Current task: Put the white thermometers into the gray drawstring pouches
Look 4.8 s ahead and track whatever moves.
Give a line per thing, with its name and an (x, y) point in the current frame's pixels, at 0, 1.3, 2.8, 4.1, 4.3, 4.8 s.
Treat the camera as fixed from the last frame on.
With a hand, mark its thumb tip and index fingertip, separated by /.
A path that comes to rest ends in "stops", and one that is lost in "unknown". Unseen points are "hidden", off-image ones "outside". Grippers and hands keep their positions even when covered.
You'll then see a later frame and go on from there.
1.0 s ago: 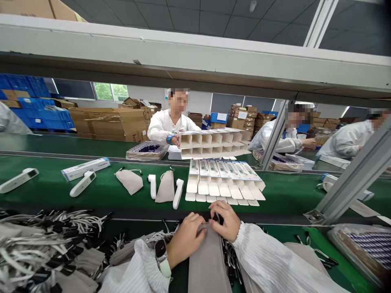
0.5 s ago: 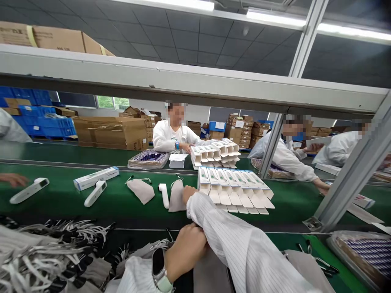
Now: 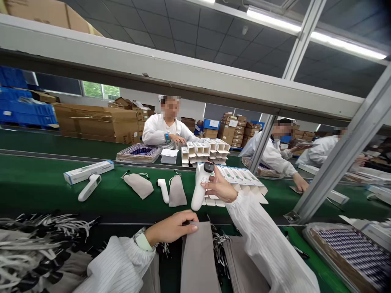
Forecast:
white thermometer: (164, 190) (164, 190) (206, 188) hidden hidden hidden
gray drawstring pouch: (199, 259) (203, 251) hidden (231, 192) stops
gray drawstring pouch: hidden hidden (187, 270) (201, 228) (199, 226) (217, 195)
left hand: (198, 225)/(197, 231) (201, 209)/(204, 221) (188, 246)/(184, 244) (195, 212)/(189, 223) (198, 209)/(193, 232) (199, 233)/(197, 227)
right hand: (200, 184)/(205, 165) (203, 235)/(193, 227) (205, 184)/(210, 175) (212, 193)/(209, 194) (213, 193)/(207, 197) (221, 186)/(226, 179)

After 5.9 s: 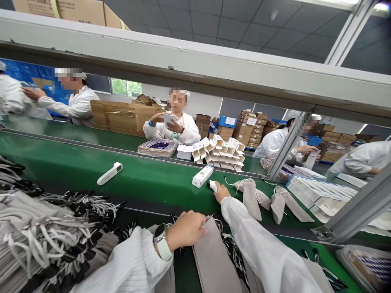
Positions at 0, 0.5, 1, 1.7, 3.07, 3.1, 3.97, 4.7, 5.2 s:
white thermometer: (213, 186) (274, 193) hidden hidden hidden hidden hidden hidden hidden
white thermometer: (109, 173) (109, 173) (109, 173) (109, 173) (109, 173) (109, 173) (109, 173) (109, 173) (198, 186)
gray drawstring pouch: (215, 259) (237, 261) (231, 250) (240, 254) (239, 198) (240, 198) (328, 204) stops
gray drawstring pouch: hidden hidden hidden hidden (208, 255) (208, 255) (208, 256) (213, 253) (210, 230)
left hand: (207, 229)/(200, 231) (216, 227)/(211, 234) (217, 209)/(214, 214) (217, 223)/(200, 229) (203, 225)/(206, 226) (202, 225)/(205, 226) (203, 234)/(202, 223) (215, 227)/(212, 234) (210, 215)/(211, 222)
right hand: (213, 191)/(215, 181) (232, 188)/(237, 173) (220, 198)/(214, 213) (234, 190)/(232, 198) (237, 198)/(242, 193) (238, 199)/(242, 194) (209, 235)/(207, 221) (211, 203)/(210, 205) (197, 176)/(200, 168)

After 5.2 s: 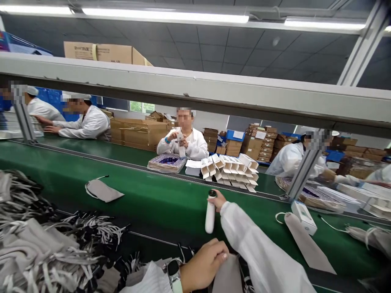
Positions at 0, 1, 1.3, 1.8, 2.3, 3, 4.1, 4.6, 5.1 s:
gray drawstring pouch: (228, 277) (230, 283) outside outside (264, 229) (316, 267) stops
left hand: (227, 253)/(228, 263) (221, 232)/(221, 236) (238, 257)/(219, 277) (226, 227)/(225, 254) (226, 259)/(231, 254) (220, 289)/(225, 277) outside/(215, 291) outside (237, 287)/(241, 272)
right hand: (208, 199)/(211, 189) (227, 223)/(224, 232) (255, 211)/(252, 218) (234, 261)/(218, 241) (259, 214)/(264, 207) (251, 236)/(245, 230) (243, 277)/(250, 270) (255, 250)/(255, 245) (239, 270)/(235, 259)

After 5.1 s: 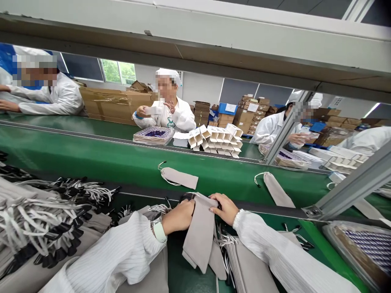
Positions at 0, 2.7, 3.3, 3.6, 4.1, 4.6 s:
small stack of gray pouches: (200, 232) (220, 224) (212, 236) (214, 240) (206, 234) (204, 245)
left hand: (207, 216)/(212, 208) (206, 249)/(219, 234) (214, 211)/(211, 225) (216, 234)/(221, 226) (207, 258)/(218, 222) (32, 278)/outside
right hand: (212, 209)/(211, 203) (227, 199)/(224, 195) (212, 211)/(207, 205) (212, 209)/(209, 194) outside/(194, 285) outside

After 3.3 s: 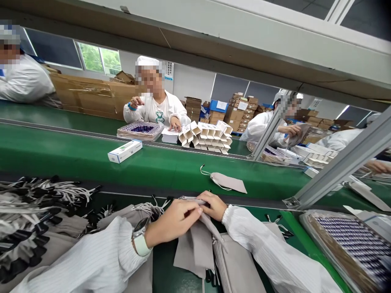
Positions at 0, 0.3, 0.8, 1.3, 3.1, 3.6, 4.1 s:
small stack of gray pouches: (199, 232) (201, 236) (193, 230) (190, 241) stops
left hand: (200, 207)/(197, 221) (202, 230)/(207, 221) (193, 254)/(205, 218) outside unknown
right hand: (200, 207)/(195, 202) (200, 205)/(197, 191) outside/(179, 283) outside (217, 260)/(210, 248) unknown

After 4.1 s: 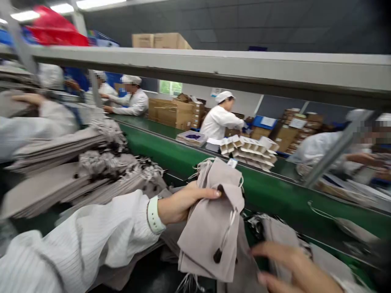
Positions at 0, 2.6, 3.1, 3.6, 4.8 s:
thick bundle of gray pouches: (213, 220) hidden (255, 272) (313, 289) (257, 245)
stack of gray pouches: hidden (189, 257) (187, 267) (214, 235) (226, 230)
left hand: (219, 192)/(226, 186) (232, 262)/(236, 248) (199, 291)/(210, 268) (232, 181)/(230, 185) (228, 197)/(230, 204)

